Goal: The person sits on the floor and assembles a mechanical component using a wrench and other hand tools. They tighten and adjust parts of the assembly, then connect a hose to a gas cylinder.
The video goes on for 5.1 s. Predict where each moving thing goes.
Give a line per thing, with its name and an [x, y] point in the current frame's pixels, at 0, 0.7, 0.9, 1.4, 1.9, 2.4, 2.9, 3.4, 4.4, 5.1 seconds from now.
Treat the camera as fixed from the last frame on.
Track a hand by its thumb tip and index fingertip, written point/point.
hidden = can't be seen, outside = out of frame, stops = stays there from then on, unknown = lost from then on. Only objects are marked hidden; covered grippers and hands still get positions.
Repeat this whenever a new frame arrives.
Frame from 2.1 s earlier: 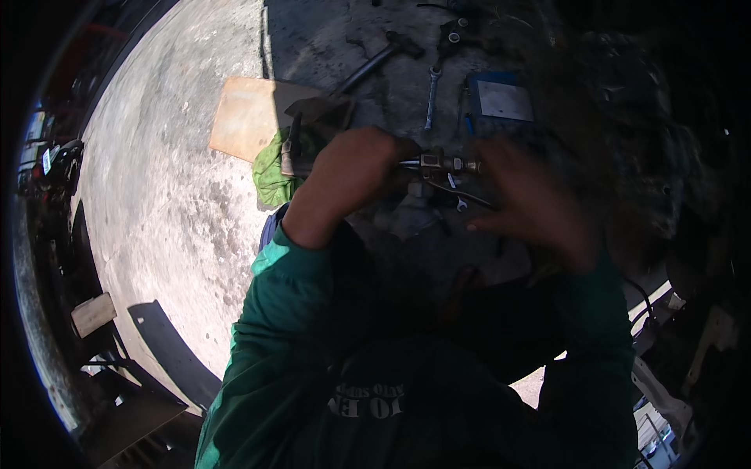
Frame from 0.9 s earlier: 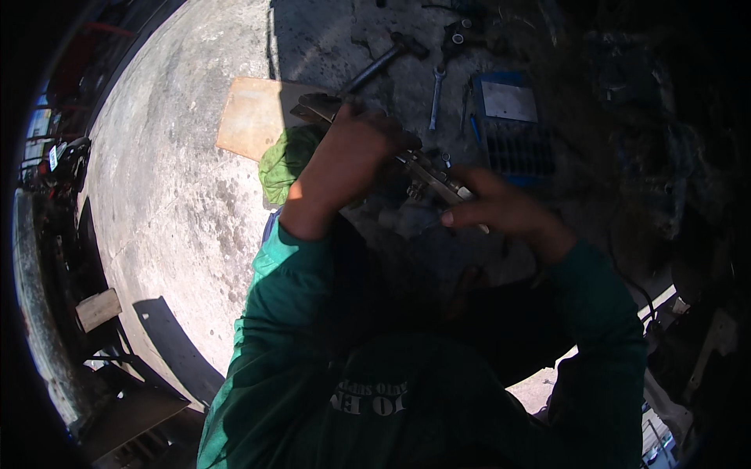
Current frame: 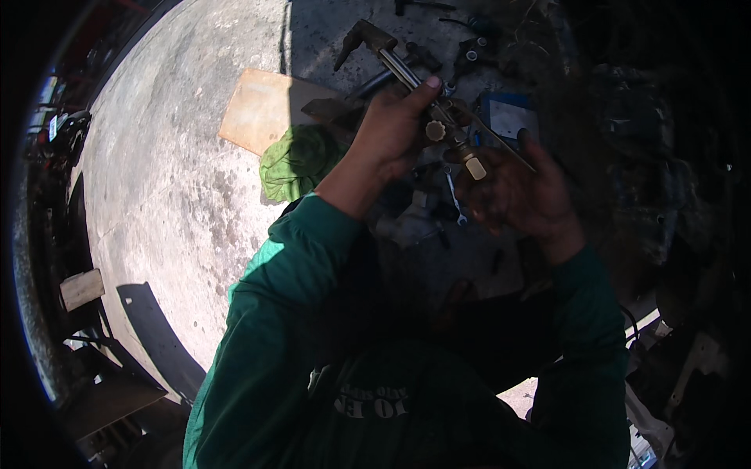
brass and steel cutting torch: [425, 97] [424, 101] [416, 98] [413, 99] [409, 97] [408, 99] [419, 115] [428, 124] [409, 127] [453, 136]
left hand: [432, 75]/[444, 94] [425, 76]/[440, 89] [419, 77]/[436, 89] [414, 79]/[430, 88] [412, 79]/[431, 92] [407, 80]/[427, 89] [412, 90]/[432, 100] [427, 105]/[445, 117] [417, 103]/[440, 104] [466, 116]/[473, 146]
right hand: [531, 124]/[458, 151] [498, 150]/[454, 169] [489, 149]/[449, 168] [502, 155]/[446, 164] [499, 170]/[442, 166] [482, 190]/[443, 148] [431, 246]/[448, 144] [435, 243]/[448, 155] [442, 176]/[435, 123] [476, 133]/[481, 140]

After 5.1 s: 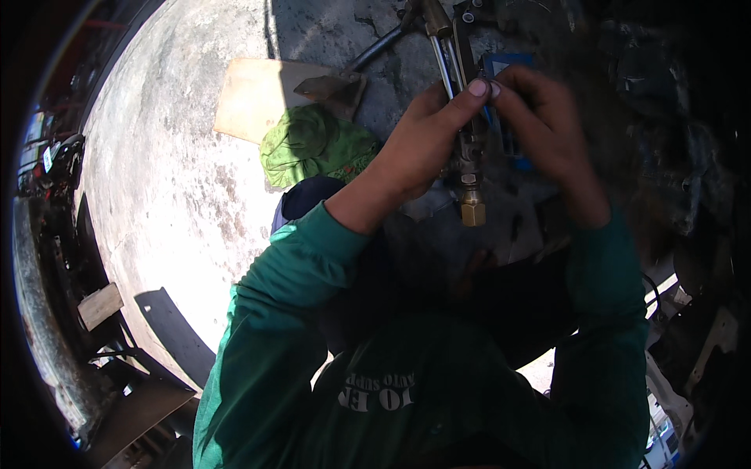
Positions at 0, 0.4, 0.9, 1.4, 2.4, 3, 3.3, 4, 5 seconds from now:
brass and steel cutting torch: [460, 100] [434, 89] [428, 93] [450, 113] [384, 76] [408, 86] [403, 89] [399, 94] [397, 75]
left hand: [473, 76]/[483, 109] [449, 65]/[458, 90] [441, 70]/[443, 91] [420, 62]/[473, 108] [376, 35]/[398, 54] [412, 51]/[417, 66] [402, 49]/[412, 66] [375, 48]/[411, 69] [388, 49]/[413, 53]
right hand: [485, 95]/[491, 102] [471, 137]/[476, 125] [460, 133]/[467, 126] [481, 88]/[480, 87] [451, 121]/[449, 117] [428, 135]/[437, 149] [429, 138]/[433, 144] [429, 127]/[428, 127] [451, 143]/[451, 104]

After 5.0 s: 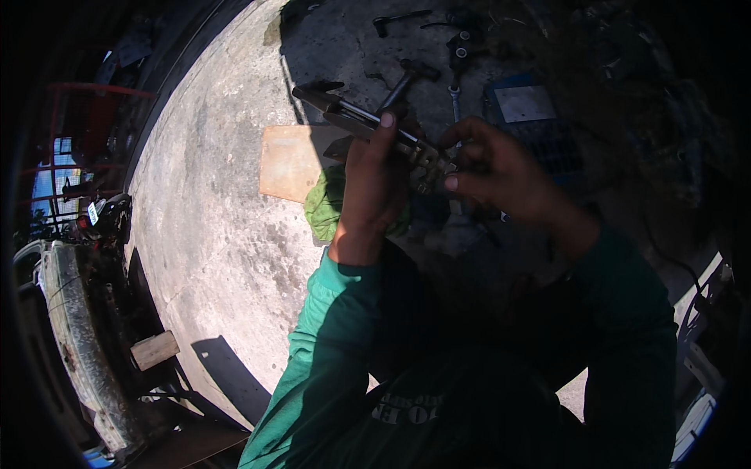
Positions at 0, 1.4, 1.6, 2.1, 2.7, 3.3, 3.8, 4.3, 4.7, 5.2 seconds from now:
brass and steel cutting torch: [393, 136] [387, 135] [389, 141] [389, 161] [354, 171] [375, 166] [379, 169] [363, 189] [371, 185] [379, 177]
left hand: [381, 116]/[406, 111] [401, 119]/[394, 122] [395, 120]/[392, 124] [384, 118]/[399, 142] [275, 148]/[330, 99] [356, 102]/[362, 126] [363, 103]/[366, 117] [274, 116]/[308, 125] [281, 113]/[319, 124] [304, 100]/[348, 115]
right hand: [447, 185]/[444, 149] [447, 171]/[436, 147] [442, 183]/[436, 150] [424, 210]/[438, 197] [415, 228]/[433, 215] [405, 224]/[433, 224] [404, 219]/[426, 222] [412, 202]/[404, 199] [402, 212]/[396, 203] [440, 152]/[402, 152]

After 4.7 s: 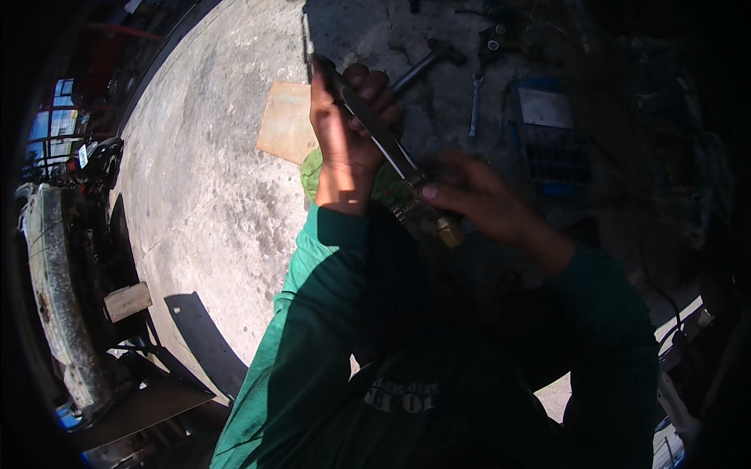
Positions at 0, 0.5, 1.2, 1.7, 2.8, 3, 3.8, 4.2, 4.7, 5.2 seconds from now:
brass and steel cutting torch: [393, 155] [404, 148] [385, 141] [385, 135] [386, 135] [385, 133] [424, 162] stops
left hand: [309, 62]/[349, 81] [337, 54]/[381, 79] [295, 66]/[339, 81] [302, 68]/[340, 83] [309, 71]/[343, 83] [311, 73]/[341, 82] [377, 59]/[429, 80] [375, 62]/[410, 84] [437, 99]/[426, 100] [450, 108]/[429, 103]
right hand: [422, 189]/[414, 179] [478, 135]/[434, 127] [461, 175]/[438, 203] [471, 153]/[439, 197] [478, 149]/[431, 178] [476, 150]/[434, 183] [489, 153]/[455, 128] [451, 214]/[468, 212] [441, 206]/[444, 219] [438, 200]/[442, 215]

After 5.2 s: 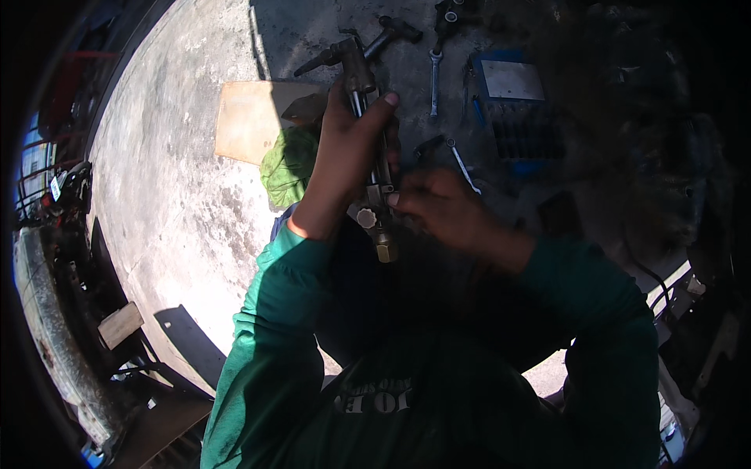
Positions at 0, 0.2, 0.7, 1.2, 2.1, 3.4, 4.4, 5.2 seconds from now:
brass and steel cutting torch: [373, 158] [361, 142] [304, 133] [318, 133] [327, 120] [336, 125] [326, 123] [327, 118]
left hand: [396, 97]/[374, 93] [361, 71]/[355, 77] [271, 80]/[289, 80] [280, 78]/[305, 79] [281, 74]/[300, 81] [269, 68]/[301, 64] [272, 73]/[286, 78] [282, 78]/[295, 80]
right hand: [392, 201]/[399, 215] [411, 155]/[416, 174] [340, 209]/[334, 202] [360, 223]/[352, 199] [390, 192]/[384, 167] [405, 138]/[385, 173] [419, 116]/[376, 178] [417, 115]/[377, 171]

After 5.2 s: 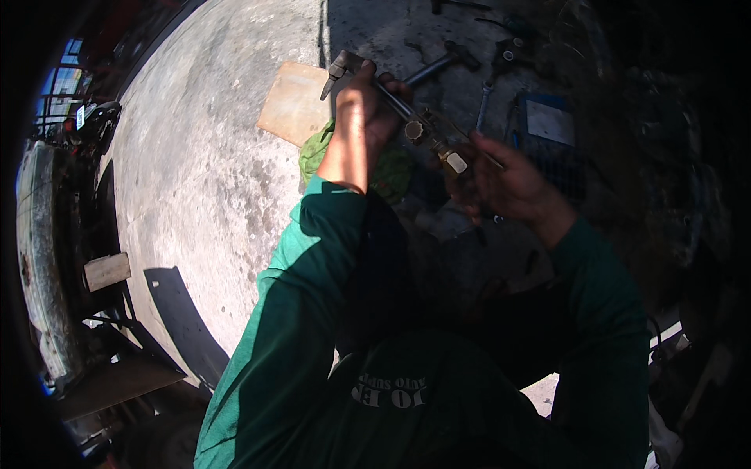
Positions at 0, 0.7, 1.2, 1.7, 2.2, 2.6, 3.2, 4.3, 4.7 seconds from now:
brass and steel cutting torch: [401, 108] [396, 114] [398, 114] [402, 114] [408, 115] [422, 111] [427, 107] [406, 114] [402, 110]
left hand: [364, 63]/[376, 69] [374, 71]/[380, 82] [372, 63]/[382, 74] [374, 62]/[385, 69] [375, 49]/[406, 61] [367, 40]/[424, 48] [387, 51]/[430, 73] [357, 52]/[417, 66] [349, 50]/[407, 63]
right hand: [482, 124]/[441, 161] [502, 120]/[423, 154] [494, 120]/[423, 168] [472, 134]/[425, 166] [450, 166]/[445, 153] [443, 203]/[423, 176] [456, 163]/[447, 176] [445, 193]/[431, 172] [440, 177]/[436, 164]

